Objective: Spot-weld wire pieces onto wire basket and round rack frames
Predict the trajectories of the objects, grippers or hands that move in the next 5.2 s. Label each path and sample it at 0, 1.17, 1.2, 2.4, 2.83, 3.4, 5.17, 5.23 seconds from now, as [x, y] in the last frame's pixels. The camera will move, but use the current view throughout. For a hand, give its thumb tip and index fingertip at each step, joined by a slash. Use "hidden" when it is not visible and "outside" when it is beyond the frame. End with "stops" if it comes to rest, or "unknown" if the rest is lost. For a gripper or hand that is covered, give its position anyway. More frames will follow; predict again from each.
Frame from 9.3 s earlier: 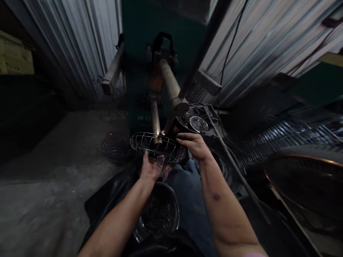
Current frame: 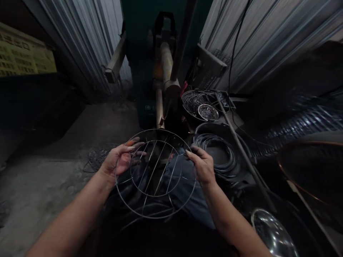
round wire basket rack: [156, 171] [155, 170] [155, 171] [146, 165] [157, 164] [162, 160] [169, 175] [165, 175]
left hand: [133, 148]/[140, 140] [120, 154]/[127, 145] [120, 155]/[126, 145] [114, 163]/[116, 150] [147, 169]/[139, 143] [152, 161]/[147, 144] [167, 182]/[154, 143] [155, 171]/[145, 143]
right hand: [186, 151]/[187, 148] [186, 153]/[187, 153] [186, 153]/[187, 152] [164, 187]/[182, 160] [177, 169]/[182, 177] [215, 153]/[217, 151] unknown

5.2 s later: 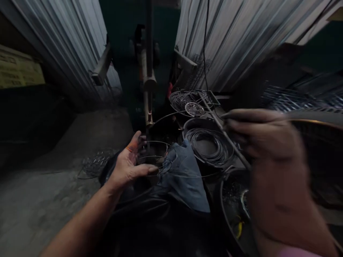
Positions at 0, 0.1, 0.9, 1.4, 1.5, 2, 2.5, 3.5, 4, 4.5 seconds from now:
round wire basket rack: [154, 157] [151, 159] [143, 136] [150, 125] [149, 124] [149, 122] [147, 121] [148, 125] [154, 126] [148, 125]
large wire ring: hidden [166, 151] [143, 128] [149, 120] [149, 120] [149, 117] [147, 115] [148, 120] [155, 122] [149, 121]
left hand: [152, 162]/[140, 132] [141, 155]/[132, 134] [130, 143]/[132, 129] [138, 133]/[142, 126] [138, 132]/[142, 125] [138, 128]/[140, 121] [138, 127]/[140, 120] [157, 138]/[146, 127] [155, 134]/[146, 125] [151, 133]/[143, 125]

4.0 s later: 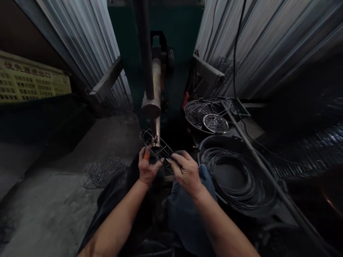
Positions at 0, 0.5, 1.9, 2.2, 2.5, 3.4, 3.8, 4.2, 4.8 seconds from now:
round wire basket rack: [160, 151] [153, 150] [154, 149] [154, 149] [157, 152] [155, 149] [155, 149] [157, 152] [155, 148]
large wire ring: [162, 146] [155, 144] [156, 143] [156, 144] [159, 147] [157, 144] [158, 144] [159, 147] [157, 143]
left hand: [162, 158]/[152, 146] [157, 158]/[148, 147] [154, 152]/[150, 144] [154, 152]/[150, 145] [154, 153]/[151, 148] [151, 148]/[150, 148] [151, 148]/[150, 149] [151, 150]/[152, 152] [148, 145]/[153, 150]
right hand: [172, 159]/[167, 158] [164, 154]/[159, 156] [164, 151]/[160, 155] [164, 149]/[160, 150] [174, 166]/[173, 163] [163, 156]/[161, 155] [162, 151]/[161, 152] [173, 169]/[172, 167] [159, 150]/[158, 151]

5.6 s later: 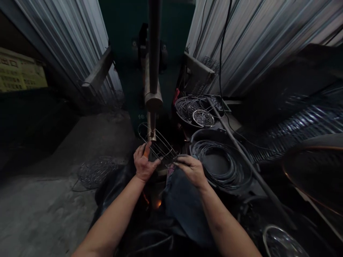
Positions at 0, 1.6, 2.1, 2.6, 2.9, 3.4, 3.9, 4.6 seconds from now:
round wire basket rack: [158, 145] [152, 143] [154, 143] [153, 143] [155, 146] [150, 141] [146, 140] [152, 142]
large wire ring: [160, 140] [154, 138] [156, 137] [155, 138] [158, 142] [152, 136] [148, 135] [153, 137]
left hand: [162, 159]/[153, 144] [155, 151]/[144, 139] [156, 150]/[146, 138] [151, 150]/[144, 140] [152, 151]/[146, 142] [151, 147]/[142, 138] [148, 148]/[141, 139] [150, 145]/[146, 141]
right hand: [175, 162]/[174, 161] [164, 150]/[161, 151] [163, 145]/[161, 146] [168, 154]/[165, 154] [168, 153]/[164, 154] [165, 146]/[163, 148] [160, 142]/[158, 145] [159, 139]/[157, 142]

